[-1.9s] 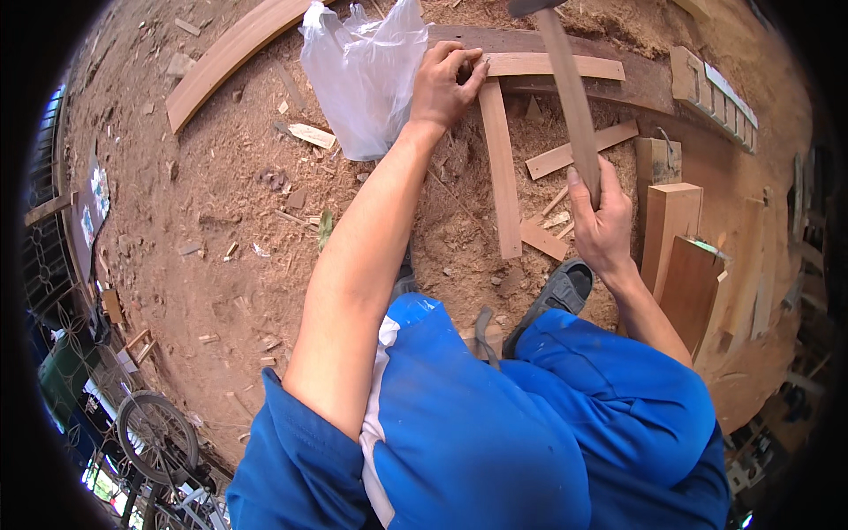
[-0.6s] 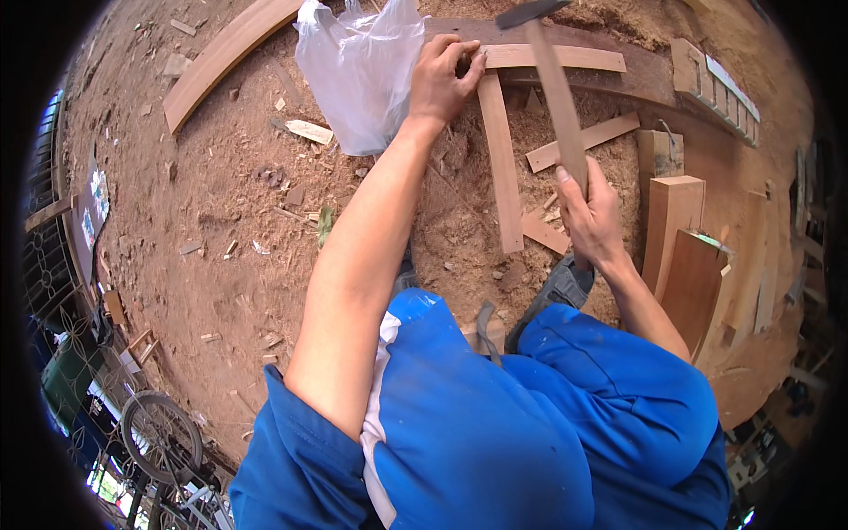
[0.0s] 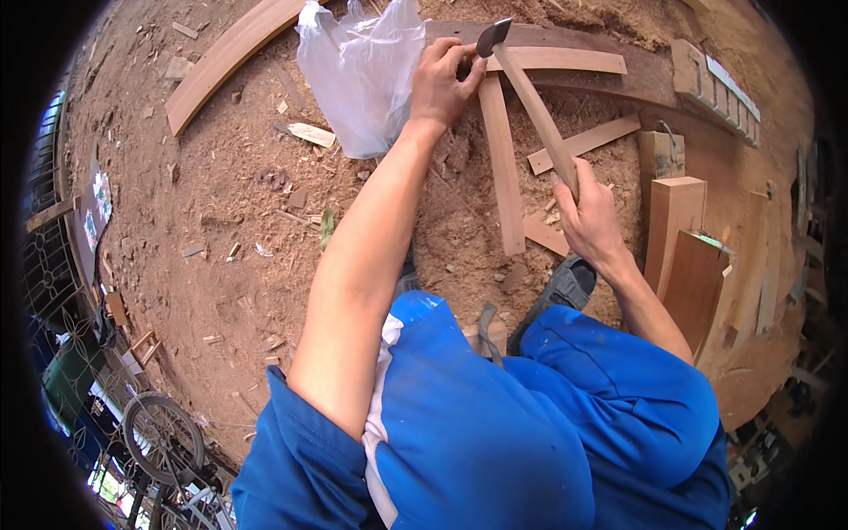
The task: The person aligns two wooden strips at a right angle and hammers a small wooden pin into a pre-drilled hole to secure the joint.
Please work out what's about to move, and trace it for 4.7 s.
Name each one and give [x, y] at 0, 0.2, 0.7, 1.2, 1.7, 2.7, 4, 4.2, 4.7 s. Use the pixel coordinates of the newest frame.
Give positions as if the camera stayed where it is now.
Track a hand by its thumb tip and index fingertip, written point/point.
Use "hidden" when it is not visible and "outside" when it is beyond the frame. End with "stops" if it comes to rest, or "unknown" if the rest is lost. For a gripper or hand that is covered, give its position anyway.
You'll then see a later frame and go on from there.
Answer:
hammer with wooden handle: [537, 109] [560, 94] [535, 111] [546, 101] [532, 110] [535, 110] [541, 107] [537, 115] [535, 112]

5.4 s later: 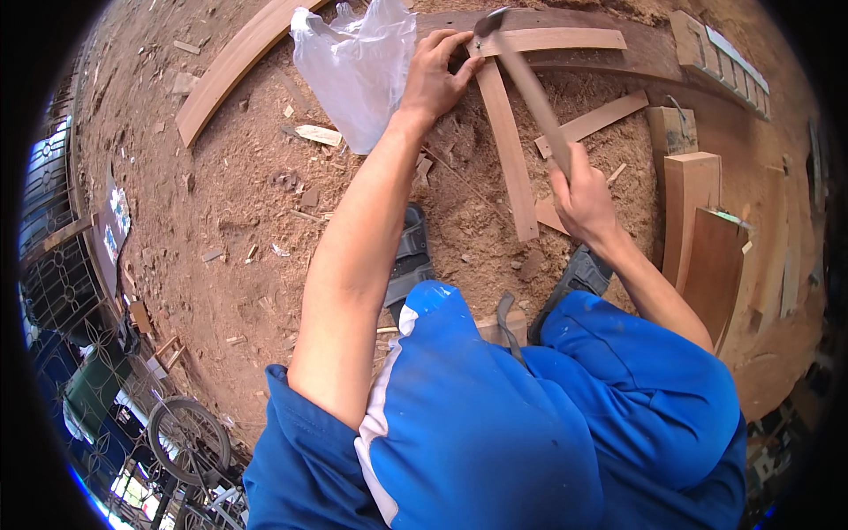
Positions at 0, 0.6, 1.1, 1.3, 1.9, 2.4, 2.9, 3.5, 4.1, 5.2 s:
hammer with wooden handle: [534, 95] [535, 87] [566, 77] [534, 99] [582, 72] [527, 98] [528, 102] [560, 75] [547, 94] [561, 96]
left hand: [482, 59]/[469, 35] [480, 59]/[469, 34] [479, 59]/[469, 36] [480, 57]/[469, 34] [478, 59]/[467, 36] [480, 60]/[468, 36] [482, 59]/[471, 35] [480, 59]/[468, 36] [482, 61]/[471, 35] [500, 87]/[499, 101]
right hand: [554, 162]/[558, 151] [551, 158]/[557, 149] [562, 157]/[563, 150] [551, 160]/[557, 153] [565, 154]/[571, 139] [556, 167]/[560, 153] [552, 164]/[554, 156] [560, 152]/[564, 146] [559, 160]/[564, 158] [569, 162]/[572, 166]

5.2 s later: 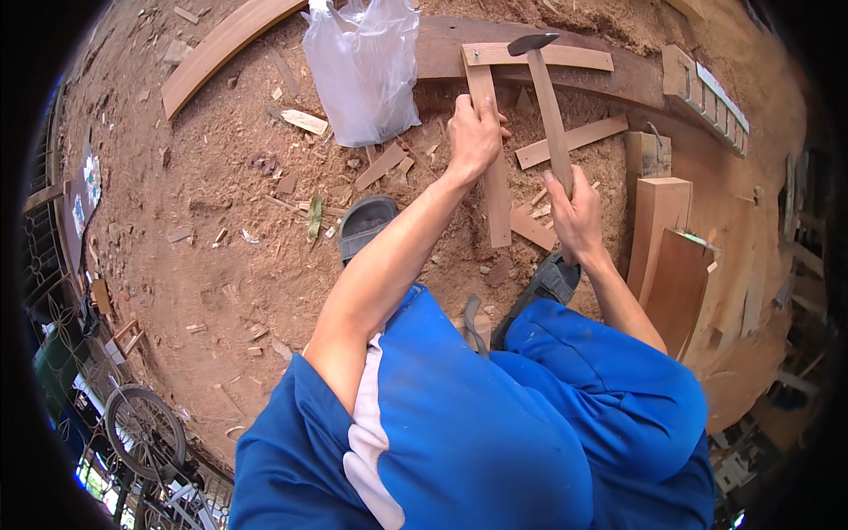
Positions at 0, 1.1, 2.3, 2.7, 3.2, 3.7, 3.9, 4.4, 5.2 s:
hammer with wooden handle: [549, 111] [543, 118] [546, 125] [546, 121] [546, 130] [544, 133] [546, 129] [546, 126] [564, 140]
longer wooden strip: [493, 156] [473, 153] [438, 156] [439, 155] [442, 156] [472, 157] [475, 157] [464, 158] [463, 161]
shorter wooden strip: [546, 56] [537, 45] [544, 51] [543, 44] [559, 52] [560, 56] [561, 56] [559, 46] [593, 82]
left hand: [490, 96]/[486, 109] [483, 75]/[485, 101] [478, 77]/[464, 98] [473, 71]/[466, 94] [484, 91]/[464, 102] [486, 95]/[471, 104] [488, 98]/[475, 108] [491, 89]/[473, 110] [476, 101]/[464, 103]
right hand: [549, 174]/[551, 178] [547, 179]/[548, 187] [546, 180]/[550, 185] [545, 179]/[549, 185] [537, 179]/[541, 184] [533, 180]/[537, 186] [534, 180]/[537, 186] [535, 178]/[538, 185] [535, 170]/[532, 188]

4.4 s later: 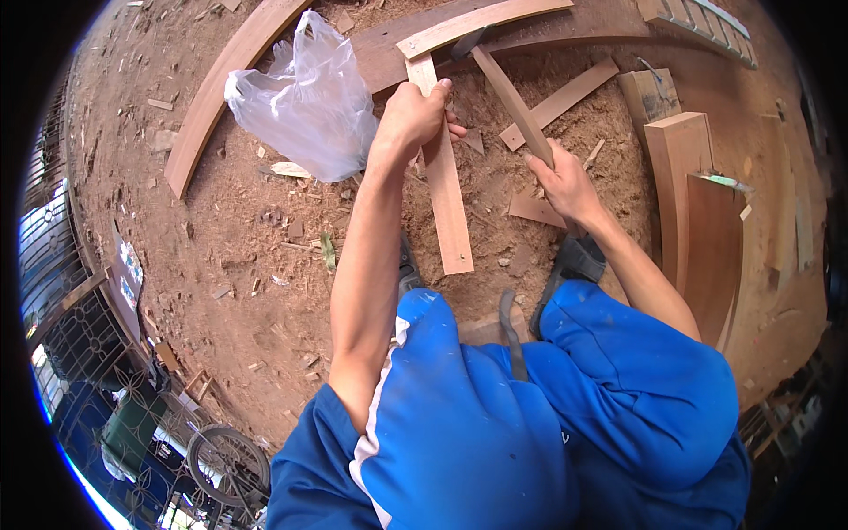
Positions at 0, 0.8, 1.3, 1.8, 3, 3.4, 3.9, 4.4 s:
hammer with wooden handle: [514, 103] [536, 113] [563, 66] [554, 99] [541, 114] [469, 108] [411, 184] [411, 184]
longer wooden strip: [440, 164] [417, 165] [435, 160] [435, 154] [475, 147] [499, 128] [526, 108] [543, 90]
shorter wooden strip: [482, 17] [478, 20] [462, 22] [460, 25] [489, 23] [478, 26] [486, 22] [472, 8]
left hand: [450, 82]/[444, 108] [442, 99]/[432, 104] [442, 107]/[419, 102] [425, 74]/[424, 94] [432, 71]/[454, 88] [451, 75]/[472, 89] [410, 96]/[397, 76] [398, 83]/[396, 77]
right hand: [530, 158]/[536, 163] [523, 151]/[529, 169] [548, 115]/[545, 137] [543, 147]/[545, 166] [539, 154]/[540, 162] [524, 146]/[540, 102] [503, 109]/[511, 90] [524, 95]/[520, 83]

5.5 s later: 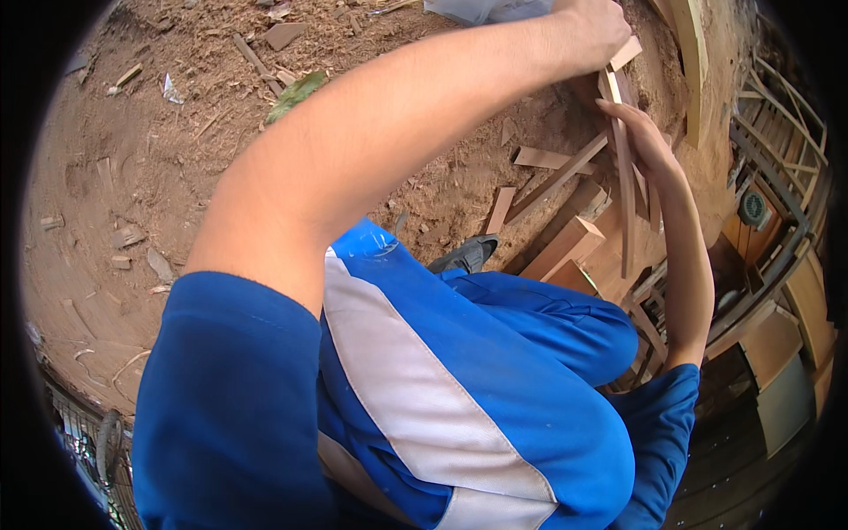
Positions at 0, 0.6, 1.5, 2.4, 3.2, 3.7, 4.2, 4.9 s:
longer wooden strip: [623, 166] [571, 169] [607, 162] [608, 148] [582, 168] [524, 140] [510, 151] [504, 154]
shorter wooden strip: [627, 52] [624, 61] [621, 52] [609, 38] [604, 28] [635, 32] [645, 50] [624, 46]
left hand: [595, 45]/[593, 38] [547, 67]/[597, 12] [547, 69]/[600, 13] [534, 64]/[594, 17] [619, 50]/[584, 5] [626, 45]/[622, 28] [624, 60]/[626, 50] [607, 62]/[605, 43]
right hand: [608, 112]/[605, 120] [578, 76]/[566, 87] [575, 82]/[569, 99] [570, 77]/[575, 88] [538, 190]/[541, 169] [494, 161]/[488, 151] [480, 165]/[478, 166] [472, 173]/[474, 171]

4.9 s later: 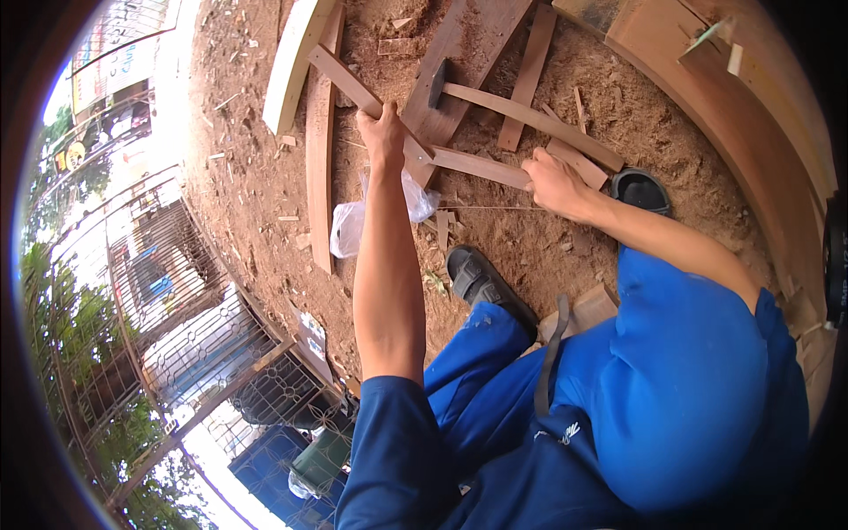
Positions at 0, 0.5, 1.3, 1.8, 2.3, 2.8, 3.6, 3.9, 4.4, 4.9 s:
longer wooden strip: [497, 172] [492, 169] [497, 184] [505, 204] [504, 229] [515, 218] [521, 202] [485, 235] [477, 235] [502, 223]
shorter wooden strip: [370, 103] [408, 71] [477, 210] [466, 196] [462, 197] [463, 187] [467, 179] [446, 202] [440, 205] [463, 193]
left hand: [393, 100]/[384, 105] [431, 95]/[411, 96] [469, 219]/[477, 185] [412, 170]/[411, 157] stops
right hand: [533, 186]/[536, 180] [524, 182]/[535, 169] [546, 204]/[552, 152] [475, 202]/[480, 192] [459, 196]/[471, 201] [462, 187]/[477, 188] [468, 191]/[485, 185] [446, 205]/[458, 207] [441, 195]/[451, 203] [468, 203]/[480, 198]

